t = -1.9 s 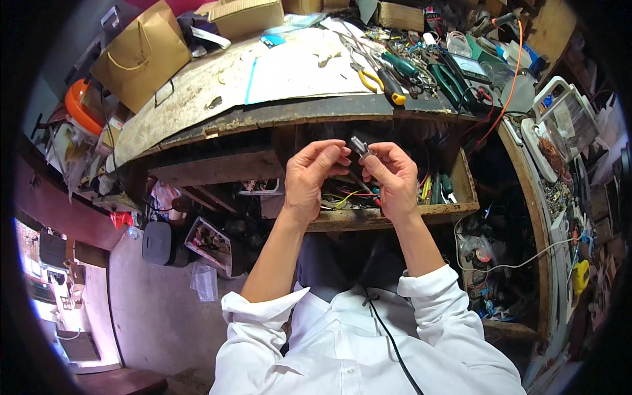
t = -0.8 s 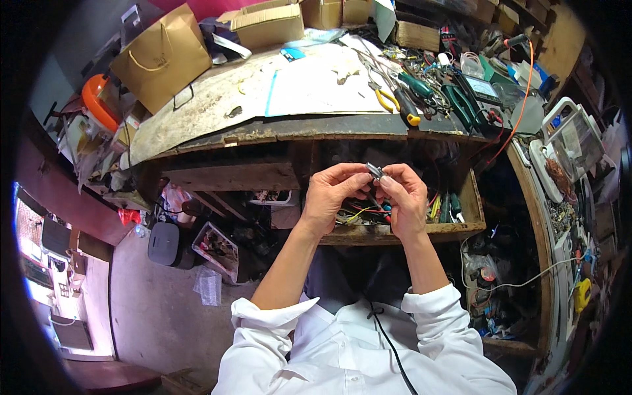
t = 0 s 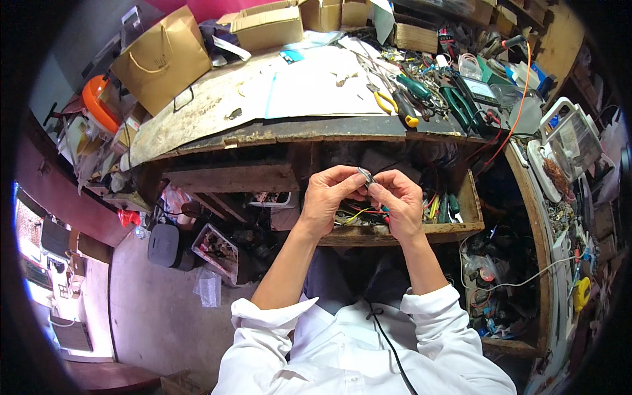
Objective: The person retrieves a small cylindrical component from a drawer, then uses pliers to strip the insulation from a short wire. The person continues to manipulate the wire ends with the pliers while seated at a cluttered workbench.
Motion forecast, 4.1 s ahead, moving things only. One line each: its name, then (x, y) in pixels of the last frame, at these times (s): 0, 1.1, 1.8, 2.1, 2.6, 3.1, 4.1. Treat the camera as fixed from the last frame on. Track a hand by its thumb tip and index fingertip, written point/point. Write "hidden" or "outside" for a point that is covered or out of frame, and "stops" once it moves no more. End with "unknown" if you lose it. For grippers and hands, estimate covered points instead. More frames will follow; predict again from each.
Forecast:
small metal cylindrical component: (365, 177) (378, 163) (365, 180) (365, 182) (366, 186) stops
left hand: (359, 176)/(363, 175) (330, 116)/(335, 95) (336, 187)/(347, 168) (334, 191)/(349, 171) (328, 193)/(348, 174) stops
right hand: (372, 186)/(371, 183) (382, 171)/(383, 171) (369, 190)/(374, 182) (368, 192)/(373, 182) (366, 193)/(372, 184) (364, 195)/(369, 187) (364, 194)/(368, 188)

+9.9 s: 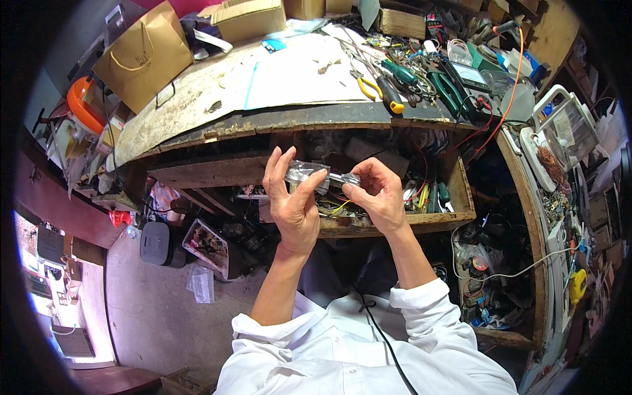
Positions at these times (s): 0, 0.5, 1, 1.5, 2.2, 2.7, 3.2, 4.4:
small metal cylindrical component: (348, 179) (348, 179) (347, 180) (346, 180) (347, 177) (347, 168) (375, 150) (343, 163)
small clear plastic bag: (308, 175) (308, 175) (308, 175) (309, 175) (307, 175) (324, 174) (336, 152) (329, 182)
left hand: (312, 185)/(326, 173) (312, 187)/(326, 171) (312, 187)/(326, 171) (313, 185)/(327, 171) (310, 186)/(323, 170) (315, 179)/(320, 162) (333, 153)/(335, 144) (333, 172)/(335, 170)
right hand: (343, 186)/(352, 179) (344, 185)/(352, 180) (343, 190)/(351, 180) (344, 186)/(352, 183) (345, 184)/(351, 179) (353, 176)/(357, 175) (372, 160)/(378, 148) (344, 166)/(346, 157)

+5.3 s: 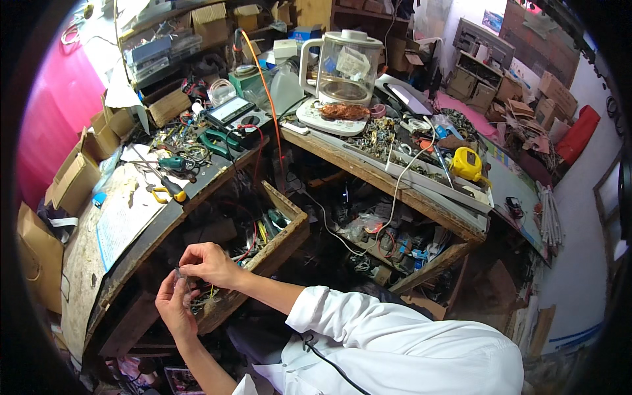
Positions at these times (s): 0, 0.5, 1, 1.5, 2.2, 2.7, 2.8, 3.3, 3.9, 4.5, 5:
small metal cylindrical component: (179, 272) (178, 270) (178, 269) (180, 262) (184, 267) (184, 276) (185, 276) (185, 269) (191, 255) (276, 209) (444, 134)
small clear plastic bag: (184, 286) (185, 291) (184, 284) (184, 275) (187, 278) (185, 285) (186, 284) (186, 277) (186, 265) (267, 213) (430, 136)
left hand: (179, 278)/(178, 269) (178, 278)/(175, 269) (176, 276)/(174, 268) (180, 275)/(184, 268) (188, 279)/(182, 268) (189, 283)/(186, 277) (190, 283)/(187, 276) (185, 276)/(182, 270) (176, 272)/(178, 265) (202, 274)/(206, 276) (204, 279)/(206, 281)
right hand: (182, 269)/(184, 267) (176, 275)/(186, 284) (181, 269)/(183, 276) (183, 259)/(185, 263) (186, 262)/(185, 262) (182, 279)/(184, 274) (182, 280)/(185, 275) (183, 263)/(189, 261) (186, 255)/(189, 256) (283, 210)/(283, 205) (450, 145)/(453, 142)

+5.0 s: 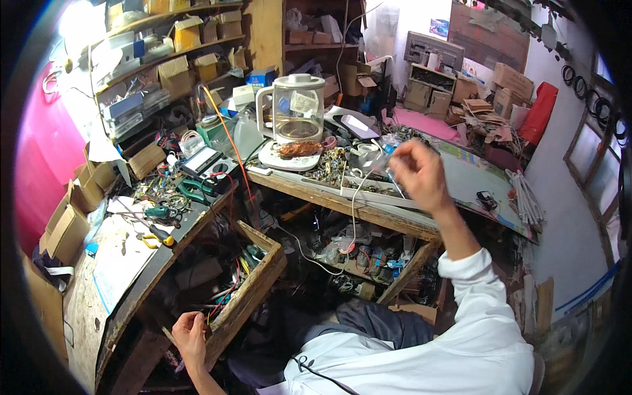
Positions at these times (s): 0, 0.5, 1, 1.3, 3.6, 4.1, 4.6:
small metal cylindrical component: (385, 153) (407, 126) hidden hidden hidden hidden hidden
small clear plastic bag: (373, 158) (401, 129) hidden hidden hidden hidden hidden
left hand: (199, 313)/(202, 316) (200, 313)/(202, 315) (200, 313)/(202, 315) (206, 312)/(206, 311) (193, 315)/(200, 324) (194, 323)/(202, 333) (189, 317)/(197, 327)
right hand: (392, 161)/(395, 158) (411, 122)/(415, 121) (409, 138)/(404, 136) (399, 132)/(398, 128) unknown

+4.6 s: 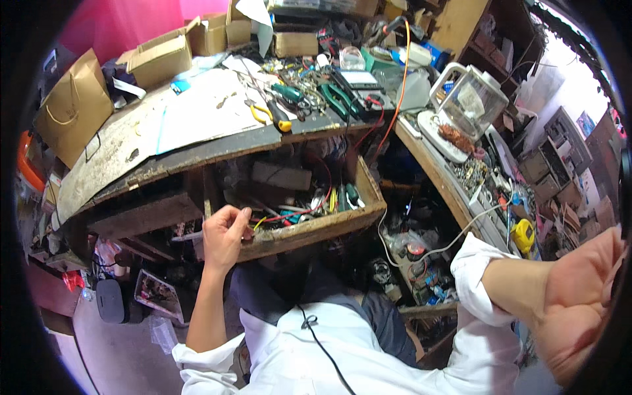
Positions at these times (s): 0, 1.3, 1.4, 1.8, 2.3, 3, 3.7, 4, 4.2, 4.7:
wide dark wooden drawer: (141, 219) (141, 219) (141, 219) (141, 219) (141, 219) (141, 216) (138, 224) (139, 233) (141, 242) (141, 247)
left hand: (248, 210)/(247, 224) (274, 212)/(266, 222) (274, 211)/(266, 220) (278, 208)/(269, 216) (207, 194)/(202, 191) (186, 200)/(183, 198) (181, 203)/(179, 198) (180, 218)/(179, 214) (181, 229)/(181, 223) (189, 237)/(184, 229)

